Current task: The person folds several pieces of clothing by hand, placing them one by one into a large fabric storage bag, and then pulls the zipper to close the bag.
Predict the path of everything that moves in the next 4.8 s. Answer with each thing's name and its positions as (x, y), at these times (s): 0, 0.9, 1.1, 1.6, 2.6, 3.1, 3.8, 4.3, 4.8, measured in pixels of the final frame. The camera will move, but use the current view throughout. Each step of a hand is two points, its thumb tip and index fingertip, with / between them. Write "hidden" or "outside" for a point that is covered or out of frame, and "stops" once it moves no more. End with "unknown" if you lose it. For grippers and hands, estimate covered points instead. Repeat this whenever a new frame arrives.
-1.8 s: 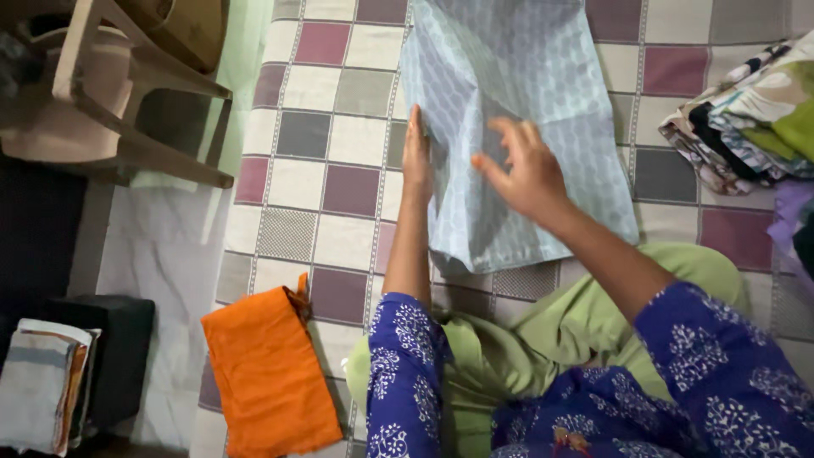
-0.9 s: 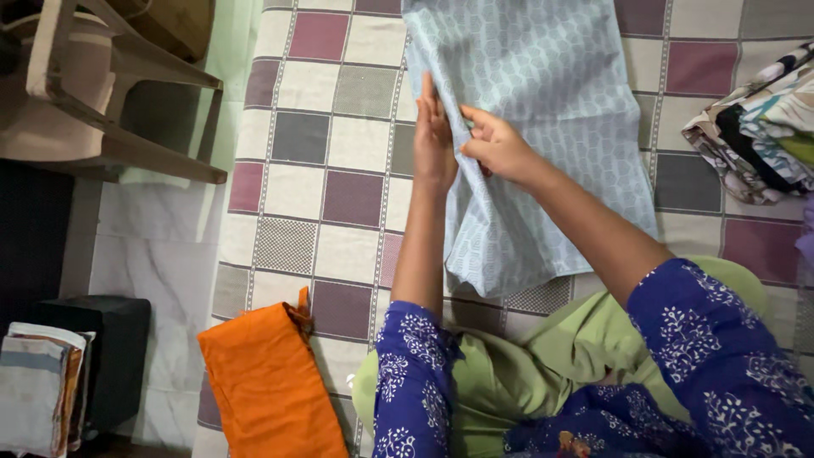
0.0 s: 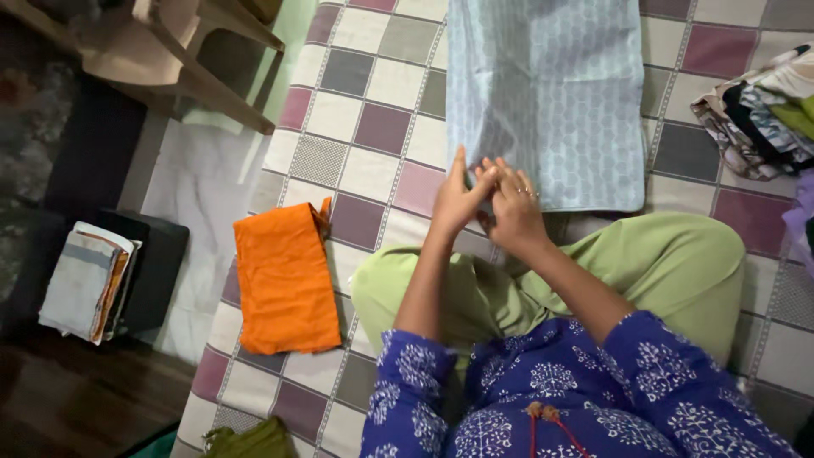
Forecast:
light blue patterned fabric storage bag: (544, 83) (558, 101) (558, 99) (557, 93) (547, 99) (546, 107) (563, 109) (552, 108) (548, 106)
left hand: (491, 171)/(458, 149) (501, 211)/(492, 187) (486, 200)/(479, 174) (486, 203)/(481, 179) (467, 182)/(466, 173) (454, 184)/(450, 184) (547, 214)/(556, 201) (609, 214)/(604, 166) (603, 182)/(594, 151)
right hand: (482, 209)/(480, 168) (502, 197)/(503, 185) (503, 203)/(502, 192) (501, 209)/(508, 201) (490, 230)/(489, 220) (473, 237)/(476, 227) (625, 179)/(642, 165) (653, 160)/(641, 156) (603, 205)/(618, 178)

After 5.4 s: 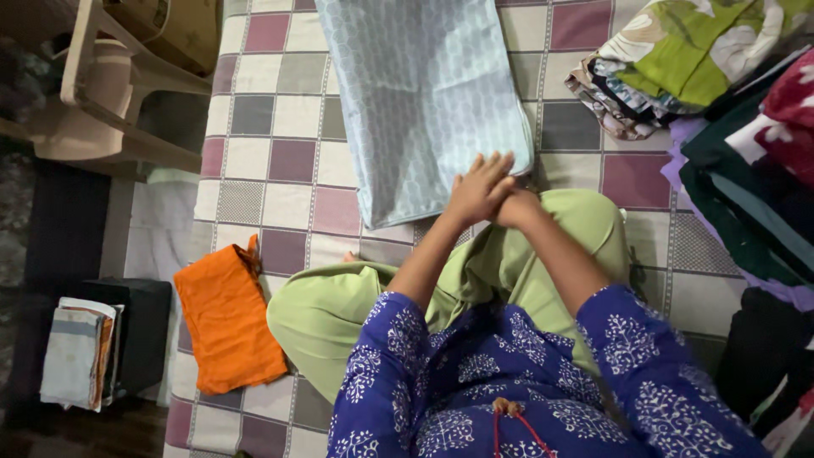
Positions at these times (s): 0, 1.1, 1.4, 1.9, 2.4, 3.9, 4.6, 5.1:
light blue patterned fabric storage bag: (427, 92) (425, 101) (428, 96) (426, 85) (429, 102) (466, 123) (436, 152) (434, 148)
left hand: (507, 179)/(505, 154) (376, 194)/(350, 167) (390, 192)/(382, 198) (366, 185)/(334, 151) (392, 208)/(358, 178) (468, 220)/(451, 188) (370, 184)/(378, 175) (369, 188)/(365, 174)
right hand: (477, 203)/(483, 176) (509, 173)/(534, 119) (520, 151)/(535, 100) (530, 154)/(541, 112) (431, 227)/(418, 195) (466, 159)/(449, 148) (536, 174)/(588, 130) (517, 164)/(508, 157)

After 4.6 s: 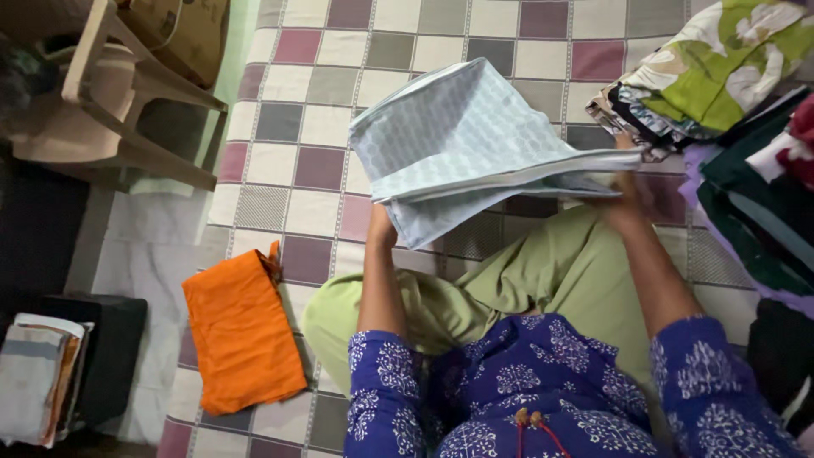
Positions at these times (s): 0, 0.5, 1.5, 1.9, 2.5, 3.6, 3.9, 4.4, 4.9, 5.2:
light blue patterned fabric storage bag: (471, 155) (464, 154) (451, 140) (456, 149) (459, 166) (473, 173) (469, 168) (468, 171) (467, 155) (463, 162)
left hand: (395, 187)/(402, 179) (393, 192)/(388, 178) (378, 184)/(381, 185) (395, 192)/(391, 191) (394, 184)/(390, 177) (436, 174)/(418, 145) (433, 170)/(414, 141) (462, 235)/(436, 186) (410, 182)/(369, 167) (397, 173)/(372, 181)
right hand: (567, 179)/(624, 137) (544, 170)/(535, 164) (532, 131)/(542, 132) (525, 143)/(540, 114) (526, 154)/(537, 130) (482, 150)/(485, 113) (479, 145)/(481, 107) (478, 154)/(483, 114) (471, 206)/(468, 155) (476, 195)/(467, 135)

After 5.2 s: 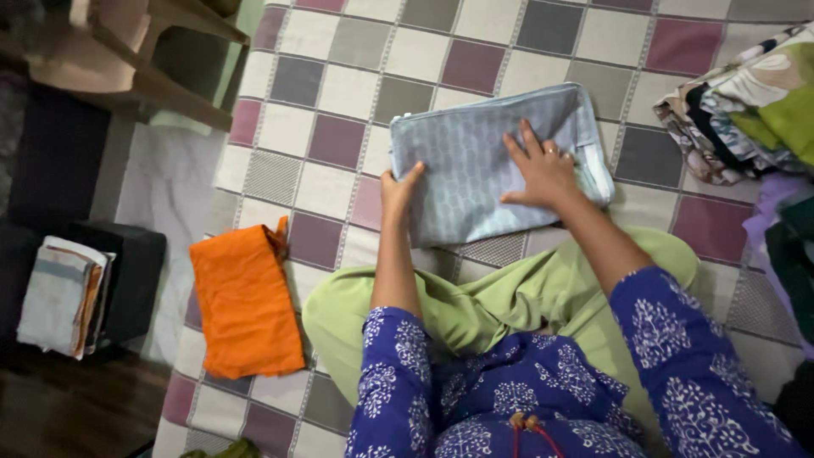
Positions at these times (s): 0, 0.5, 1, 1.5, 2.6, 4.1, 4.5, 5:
light blue patterned fabric storage bag: (496, 165) (494, 168) (504, 176) (481, 188) (479, 191) (485, 173) (525, 175) (509, 202)
left hand: (423, 166)/(396, 168) (420, 170)/(417, 165) (491, 189)/(454, 141) (528, 179)/(463, 144) (490, 183)/(487, 146) (478, 252)/(493, 209) (479, 220)/(485, 199) (429, 211)/(441, 190)
right hand: (504, 204)/(506, 137) (517, 207)/(501, 131) (475, 212)/(473, 162) (520, 150)/(515, 140) (476, 204)/(494, 161) (497, 217)/(495, 209) (564, 202)/(588, 165) (612, 202)/(600, 162)

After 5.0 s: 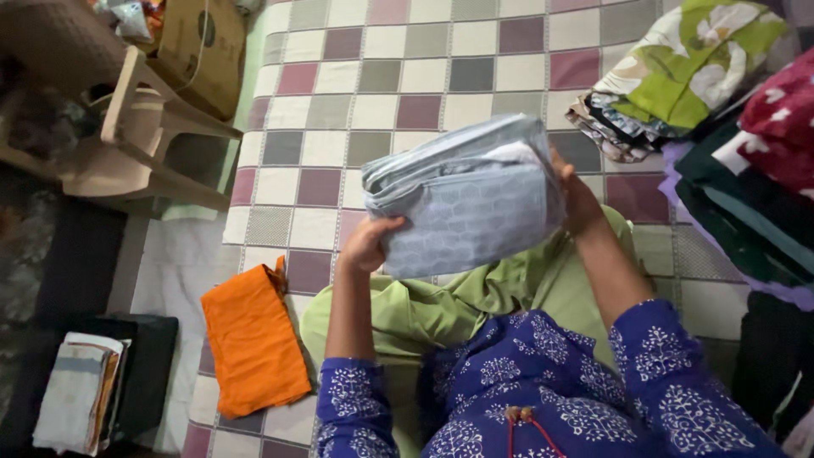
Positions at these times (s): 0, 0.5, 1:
light blue patterned fabric storage bag: (466, 197) (452, 213) (432, 224)
left hand: (399, 220)/(407, 202) (387, 226)/(396, 210) (385, 234)/(389, 228)
right hand: (547, 174)/(535, 149) (545, 142)/(489, 139) (482, 221)/(485, 141)

